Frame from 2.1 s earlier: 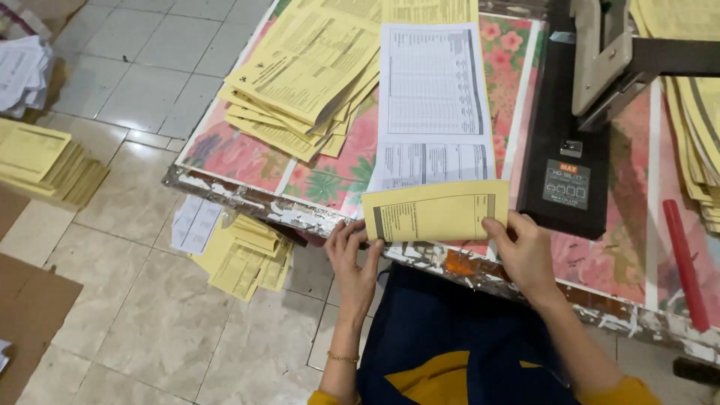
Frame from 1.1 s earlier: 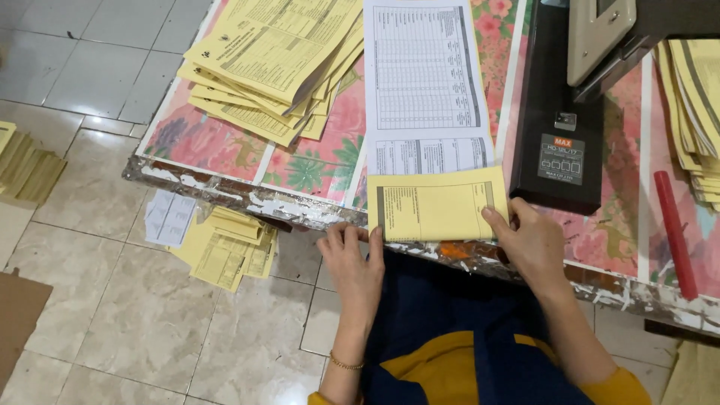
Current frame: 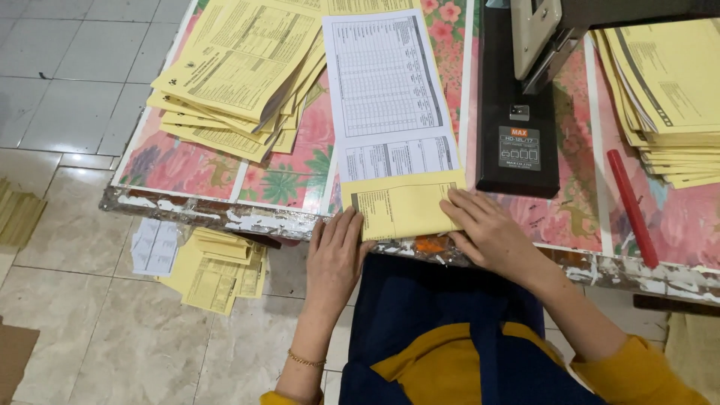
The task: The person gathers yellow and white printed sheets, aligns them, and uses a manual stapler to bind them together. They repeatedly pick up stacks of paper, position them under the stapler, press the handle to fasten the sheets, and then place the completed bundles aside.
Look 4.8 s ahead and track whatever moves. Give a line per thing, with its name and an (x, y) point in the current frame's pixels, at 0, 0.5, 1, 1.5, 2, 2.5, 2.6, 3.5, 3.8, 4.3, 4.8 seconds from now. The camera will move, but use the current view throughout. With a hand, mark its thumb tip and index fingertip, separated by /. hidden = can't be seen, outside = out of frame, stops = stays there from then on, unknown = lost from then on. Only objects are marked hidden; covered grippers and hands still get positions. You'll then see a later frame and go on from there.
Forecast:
yellow and white form booklet: (391, 129) (392, 124) (386, 120) (397, 136) (468, 225) (510, 193) (514, 176) (518, 162) (523, 155) (537, 152) (538, 173)
black heavy-duty stapler: (531, 73) (531, 73) (531, 73) (531, 73) (531, 73) (531, 73) (531, 73) (531, 73) (531, 73) (531, 73) (546, 40)
left hand: (377, 242)/(361, 215) (355, 239)/(362, 211) (345, 237)/(365, 212) (350, 259)/(374, 244) (397, 138)/(400, 144) (469, 68)/(449, 76) (476, 54)/(457, 61) (463, 43)/(460, 45) (478, 79)/(475, 55) (483, 106)/(492, 91) (488, 105)/(498, 91)
right hand: (449, 234)/(440, 205) (456, 221)/(437, 206) (458, 225)/(437, 205) (487, 245)/(470, 234) (552, 263)/(516, 241) (577, 221)/(557, 219) (577, 198)/(565, 198) (530, 114)/(543, 76) (529, 125)/(538, 100) (559, 104)/(562, 77) (580, 47)/outside

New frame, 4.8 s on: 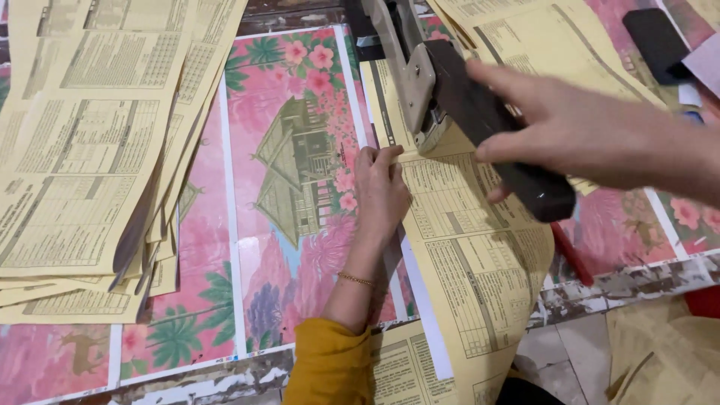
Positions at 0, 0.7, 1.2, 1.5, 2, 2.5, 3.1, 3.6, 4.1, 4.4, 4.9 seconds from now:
yellow and white form booklet: (467, 231) (464, 229) (465, 231) (464, 228) (460, 233) (438, 228) (427, 228) stops
left hand: (394, 167)/(398, 149) (394, 165)/(399, 148) (396, 170)/(400, 146) (395, 169)/(399, 147) (389, 169)/(387, 140) (370, 177)/(372, 148) (375, 171)/(373, 151) stops
right hand: (475, 145)/(469, 56) (474, 164)/(461, 73) (460, 176)/(458, 88) (458, 181)/(458, 90) (499, 104)/(473, 51) (457, 178)/(458, 138) (538, 27)/(511, 25) (476, 192)/(466, 91) stops

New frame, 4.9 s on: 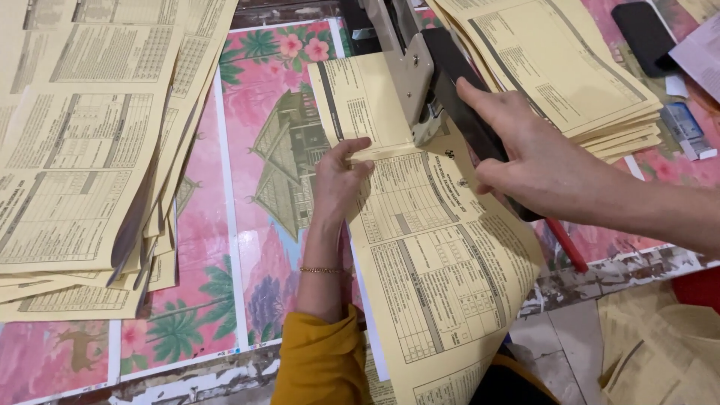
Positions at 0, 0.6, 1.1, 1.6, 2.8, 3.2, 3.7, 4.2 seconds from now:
yellow and white form booklet: (425, 223) (424, 223) (416, 227) (406, 241) hidden (263, 276) (264, 277) (188, 399)
black heavy-duty stapler: (425, 77) (426, 74) (414, 63) (418, 91) stops
left hand: (371, 161)/(370, 141) (372, 162)/(370, 140) (371, 162)/(362, 134) (350, 201)/(343, 165) unknown
right hand: (475, 176)/(463, 79) (471, 174)/(462, 86) (435, 176)/(417, 138) (517, 79)/(489, 46) (356, 240)/(334, 165) (355, 238)/(348, 210) (342, 242)/(334, 226) (256, 380)/(255, 369)

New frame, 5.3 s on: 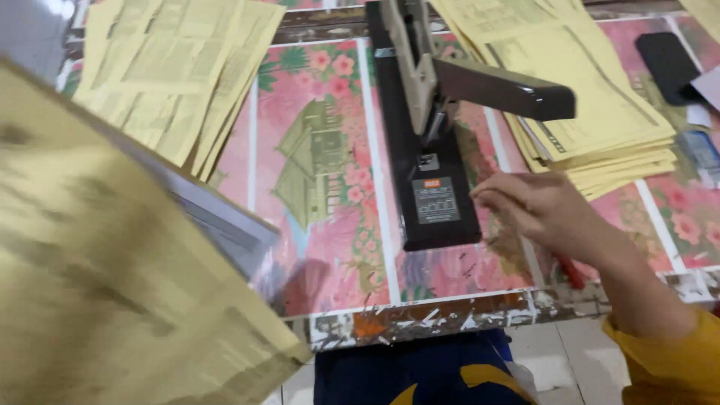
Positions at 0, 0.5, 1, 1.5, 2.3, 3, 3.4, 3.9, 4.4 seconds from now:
yellow and white form booklet: (557, 62) (569, 74) (551, 69) (549, 67) (547, 66) (514, 133) (363, 229) (262, 212) (286, 132)
right hand: (487, 204)/(477, 198) (588, 163)/(570, 135) (578, 157)/(560, 148) (598, 168)/(575, 150) (576, 156)/(571, 149) (568, 185)/(614, 100) (403, 208)/(407, 220) (223, 178)/(210, 206) (314, 83)/(309, 90)

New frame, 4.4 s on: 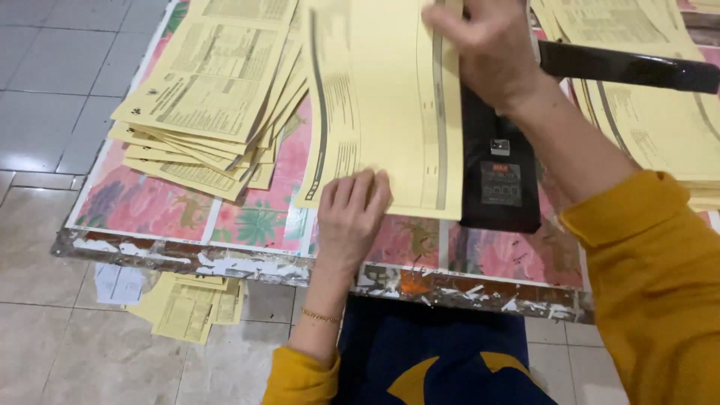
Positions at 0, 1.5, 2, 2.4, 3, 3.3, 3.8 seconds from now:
yellow and white form booklet: (388, 90) (382, 125) (383, 125) (382, 126) (404, 201) (402, 237) (403, 261)
left hand: (385, 184)/(383, 176) (351, 192)/(342, 155) (352, 189)/(342, 152) (351, 189)/(342, 151) (359, 230)/(358, 234) (375, 296)/(363, 287) (376, 344)/(368, 336)
right hand: (441, 42)/(433, 48) (428, 211)/(427, 191) (427, 210)/(425, 190) (428, 210)/(424, 188) (450, 221)/(464, 174) (496, 309)/(492, 276) (477, 396)/(463, 388)

